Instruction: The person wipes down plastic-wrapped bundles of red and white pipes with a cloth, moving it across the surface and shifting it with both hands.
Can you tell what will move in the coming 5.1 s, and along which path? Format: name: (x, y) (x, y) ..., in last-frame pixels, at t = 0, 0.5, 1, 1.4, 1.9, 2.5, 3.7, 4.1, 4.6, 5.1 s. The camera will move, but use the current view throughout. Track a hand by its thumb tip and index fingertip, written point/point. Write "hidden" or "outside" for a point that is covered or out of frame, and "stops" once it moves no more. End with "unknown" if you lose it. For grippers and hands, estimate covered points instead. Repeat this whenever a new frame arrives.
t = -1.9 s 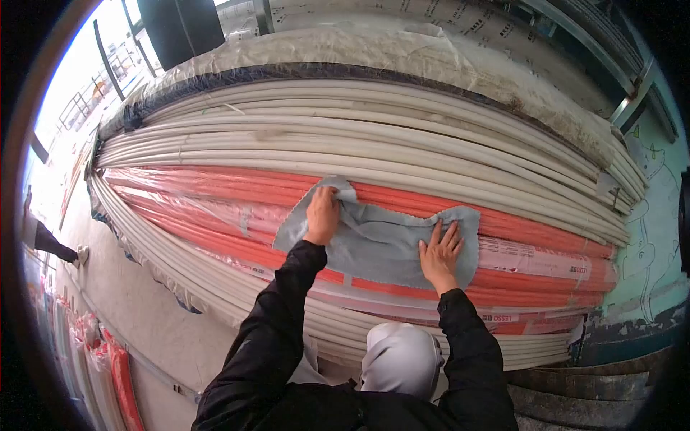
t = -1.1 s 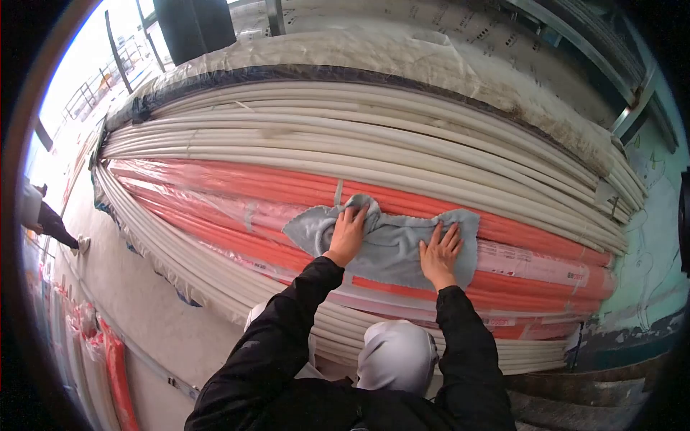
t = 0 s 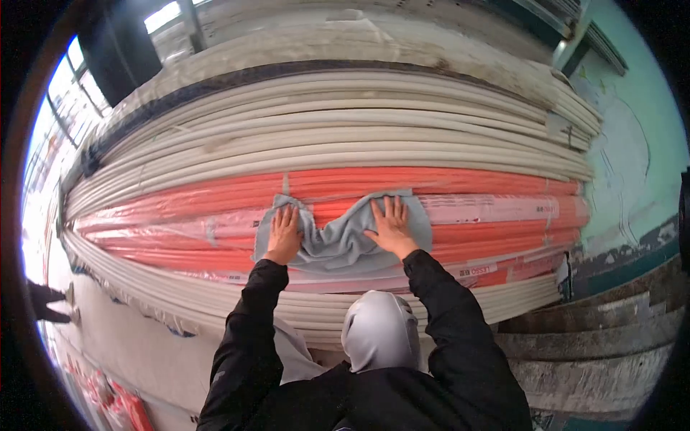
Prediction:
grey cloth: (342, 239) (351, 244) (350, 242) (325, 243) (380, 241) (341, 244) (340, 243) (334, 215) (330, 212) (354, 211)
left hand: (300, 234)/(295, 207) (299, 246)/(298, 217) (302, 237)/(298, 211) (281, 238)/(262, 216) (341, 239)/(343, 212) (285, 240)/(277, 214) (297, 234)/(299, 214) (275, 198)/(272, 185) (291, 201)/(293, 179) (290, 201)/(291, 179)
right hand: (366, 232)/(375, 200) (399, 244)/(412, 214) (392, 222)/(400, 198) (359, 231)/(356, 206) (425, 219)/(436, 197) (387, 231)/(395, 200) (377, 230)/(378, 206) (396, 202)/(399, 187) (360, 201)/(355, 184) (418, 197)/(417, 178)

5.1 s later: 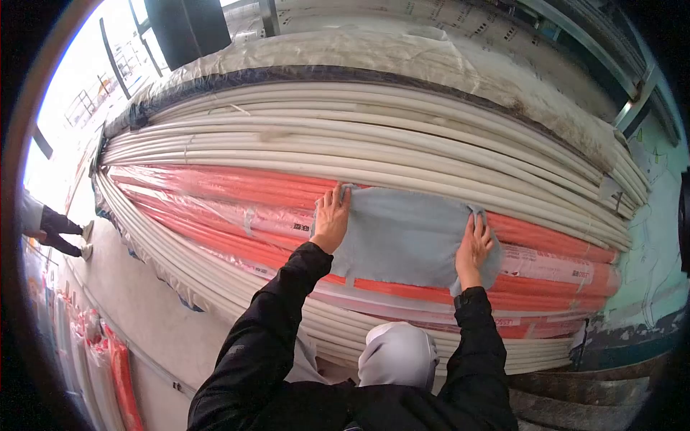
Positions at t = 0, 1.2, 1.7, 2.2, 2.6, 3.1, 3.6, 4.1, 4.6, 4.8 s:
grey cloth: (403, 237) (376, 202) (406, 208) (370, 199) (384, 204) (363, 199) (400, 209) (410, 217) (405, 236) (406, 252)
left hand: (340, 211)/(347, 189) (363, 187)/(374, 157) (379, 189)/(396, 161) (328, 191)/(313, 156) (355, 201)/(350, 164) (328, 193)/(300, 158) (374, 207)/(364, 167) (379, 212)/(382, 175) (353, 244)/(362, 223) (354, 239)/(362, 216)
right hand: (469, 237)/(472, 217) (396, 201)/(393, 177) (436, 205)/(455, 177) (412, 209)/(428, 174) (419, 208)/(444, 176) (396, 214)/(412, 178) (439, 212)/(461, 183) (451, 233)/(472, 207) (451, 255)/(453, 254) (447, 275)/(450, 270)

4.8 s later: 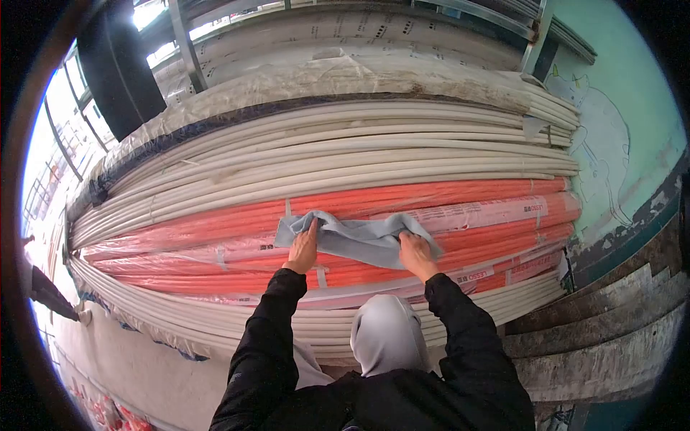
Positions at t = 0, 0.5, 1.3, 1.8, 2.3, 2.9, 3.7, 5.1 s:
grey cloth: (359, 238) (366, 238) (389, 240) (328, 256) (373, 244) (343, 249) (366, 254) (363, 239)
left hand: (312, 242)/(313, 220) (323, 238)/(319, 222) (324, 246)/(318, 252) (275, 234)/(272, 229) (343, 248)/(354, 224) (319, 248)/(315, 227) (340, 255)/(345, 234) (334, 248)/(330, 224)
right hand: (402, 246)/(403, 241) (400, 230)/(412, 214) (411, 226)/(418, 211) (352, 241)/(344, 228) (408, 228)/(413, 213) (372, 235)/(366, 221) (406, 240)/(407, 218) (397, 209)/(409, 191)

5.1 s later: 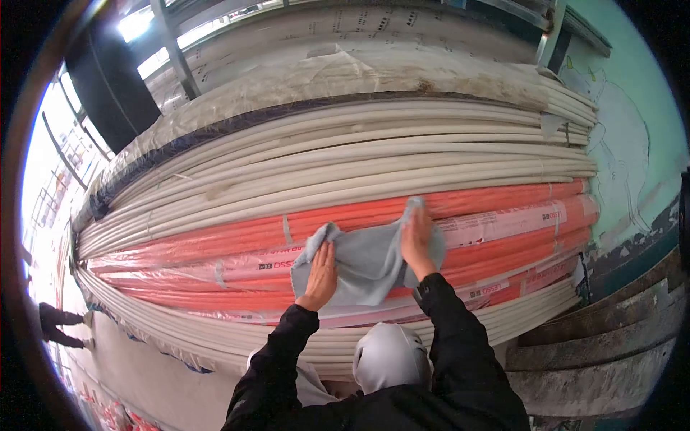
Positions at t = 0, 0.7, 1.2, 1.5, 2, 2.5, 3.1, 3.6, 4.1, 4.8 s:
grey cloth: (367, 259) (376, 246) (380, 247) (360, 250) (334, 258) (352, 272) (358, 272) (349, 275) (382, 272) (335, 277)
left hand: (335, 269)/(330, 243) (338, 244)/(337, 218) (350, 243)/(353, 219) (344, 242)/(346, 221) (301, 246)/(296, 224) (315, 278)/(311, 256) (321, 271)/(320, 247) (337, 272)/(344, 253) (347, 282)/(353, 255) (292, 282)/(272, 257)
right hand: (404, 224)/(417, 204) (425, 222)/(419, 201) (422, 225)/(427, 199) (384, 234)/(381, 208) (368, 238)/(357, 220) (407, 257)/(403, 238) (398, 265)/(404, 232) (362, 267)/(353, 250) (425, 261)/(436, 226) (389, 273)/(393, 232)

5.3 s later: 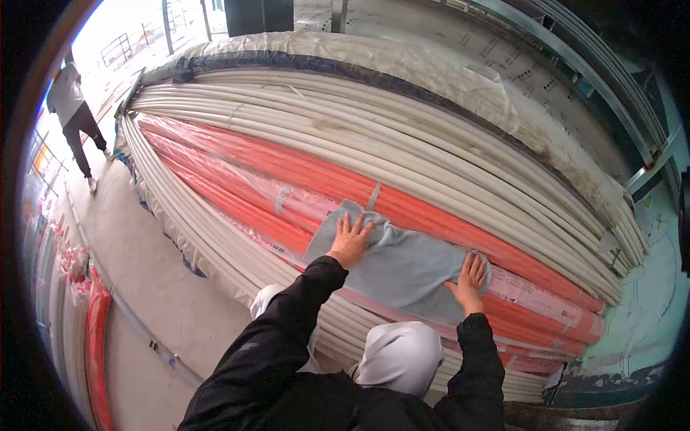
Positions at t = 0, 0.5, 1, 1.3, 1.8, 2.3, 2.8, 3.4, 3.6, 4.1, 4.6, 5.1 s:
grey cloth: (401, 264) (409, 272) (414, 273) (413, 273) (409, 277) (405, 280) (406, 274) (404, 275) (404, 274) (422, 278) (427, 280) (434, 282)
left hand: (364, 247)/(371, 222) (373, 262)/(389, 240) (382, 252)/(395, 228) (382, 249)/(396, 226) (374, 257)/(392, 234) (372, 268)/(386, 246) (389, 259)/(400, 228) (390, 249)/(400, 230) (381, 254)/(396, 233) (386, 262)/(394, 231) (393, 266)/(407, 235) (413, 269)/(433, 244)
right hand: (446, 284)/(471, 255) (445, 296)/(461, 267) (447, 281)/(466, 251) (445, 281)/(464, 255) (446, 284)/(460, 259) (437, 293)/(453, 269) (430, 282)/(449, 250) (427, 270)/(440, 248) (433, 277)/(443, 253) (462, 280)/(484, 264) (448, 283)/(468, 266) (447, 273)/(465, 255)

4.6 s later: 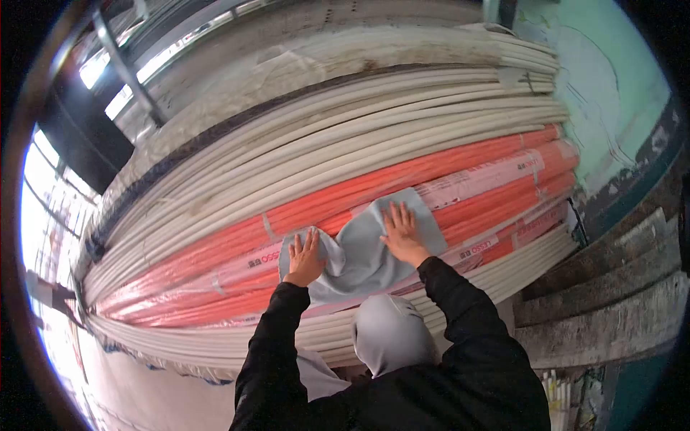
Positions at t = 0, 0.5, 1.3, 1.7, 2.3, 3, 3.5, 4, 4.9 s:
grey cloth: (361, 250) (368, 246) (388, 239) (387, 239) (340, 262) (307, 269) (294, 274) (279, 261) (297, 255)
left hand: (327, 262)/(316, 231) (345, 250)/(341, 219) (350, 236)/(349, 213) (348, 240)/(345, 216) (299, 260)/(285, 238) (262, 269)/(246, 252) (250, 266)/(238, 258) (236, 236)/(230, 233) (274, 226)/(271, 221)
right hand: (381, 237)/(384, 210) (370, 231)/(372, 205) (415, 211)/(420, 188) (408, 208)/(415, 186) (354, 240)/(350, 213) (340, 250)/(326, 226) (323, 254)/(305, 233) (325, 255)/(310, 235) (319, 254)/(301, 237)

